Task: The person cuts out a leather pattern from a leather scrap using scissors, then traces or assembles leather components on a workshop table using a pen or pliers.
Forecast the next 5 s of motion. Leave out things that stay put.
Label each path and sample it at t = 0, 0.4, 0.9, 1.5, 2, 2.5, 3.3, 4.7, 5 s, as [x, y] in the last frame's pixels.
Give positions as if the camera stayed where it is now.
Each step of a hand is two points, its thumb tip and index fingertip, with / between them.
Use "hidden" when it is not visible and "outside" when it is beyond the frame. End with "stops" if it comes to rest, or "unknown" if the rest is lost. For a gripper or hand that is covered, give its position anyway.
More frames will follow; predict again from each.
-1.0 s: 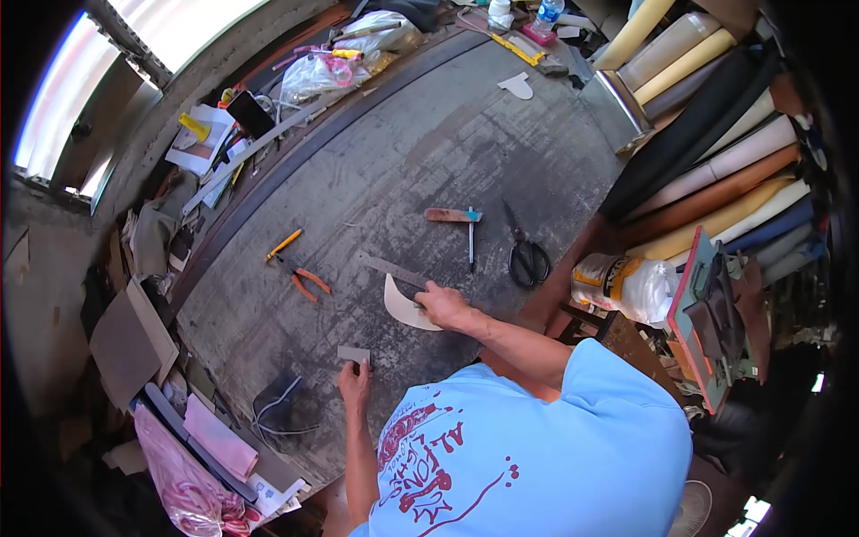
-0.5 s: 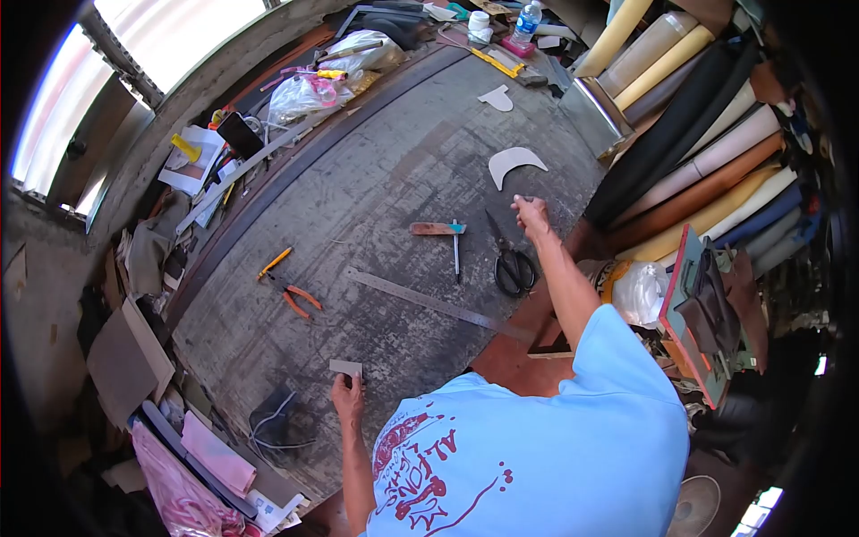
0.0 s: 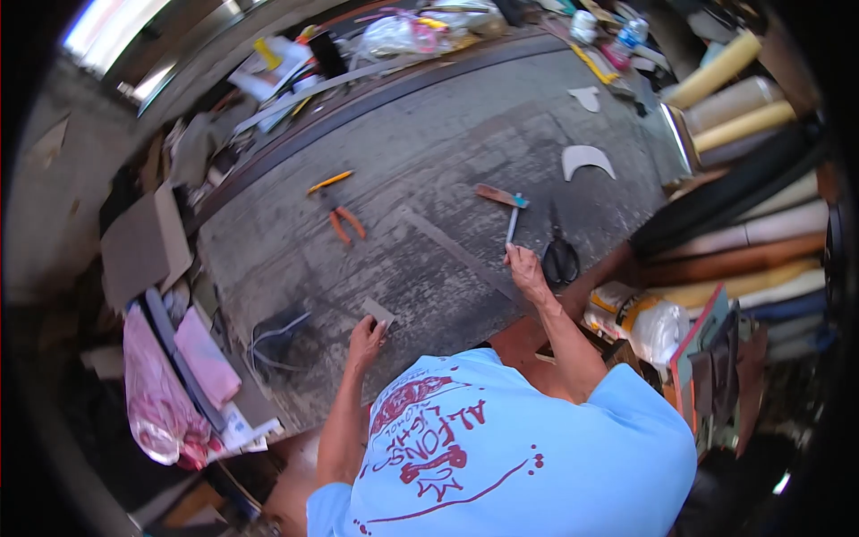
small grey rectangular piece: [378, 313] [350, 347] [335, 459] outside outside outside hidden hidden hidden
left hand: [383, 322]/[382, 326] [361, 358]/[368, 357] [350, 467]/[352, 460] outside outside outside outside [287, 444]/[269, 431] [271, 381]/[250, 353]
right hand: [509, 244]/[506, 257] [391, 318]/[396, 333] [323, 452]/[322, 449] outside outside outside outside [455, 507]/[454, 506] [466, 454]/[465, 453]

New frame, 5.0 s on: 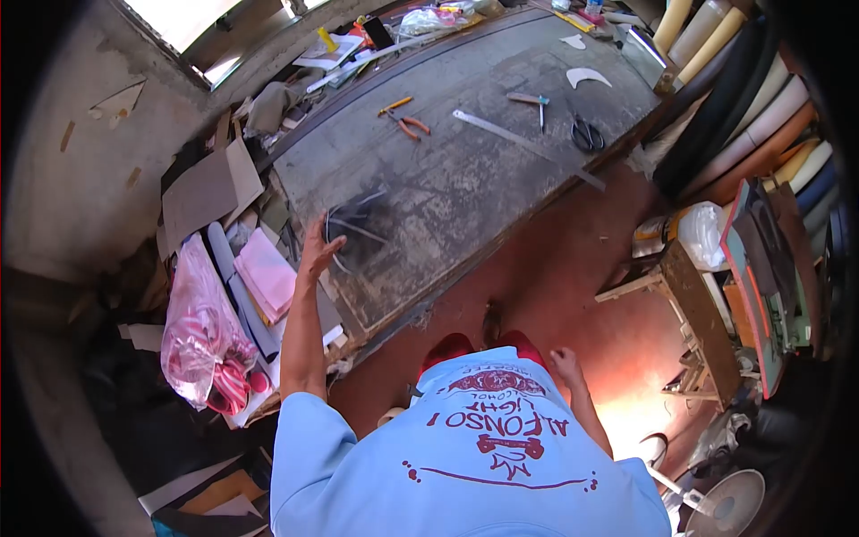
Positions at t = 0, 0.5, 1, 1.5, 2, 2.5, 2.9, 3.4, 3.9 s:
dark leather pouch piece with zipper: [357, 228] [362, 225] [513, 204] [634, 374] [682, 419] [720, 432] [683, 502] outside outside
left hand: [345, 241]/[327, 215] [346, 229]/[339, 205] [485, 221]/[491, 180] [685, 365]/[688, 360] [722, 421]/[720, 421] [745, 446]/[740, 445] [693, 524]/[692, 520] outside outside
right hand: [551, 350]/[549, 352] [433, 216]/[429, 221] [539, 193]/[532, 193] [669, 384]/[662, 384] [709, 432]/[704, 433] [733, 447]/[735, 446] [693, 519]/[695, 515] outside outside

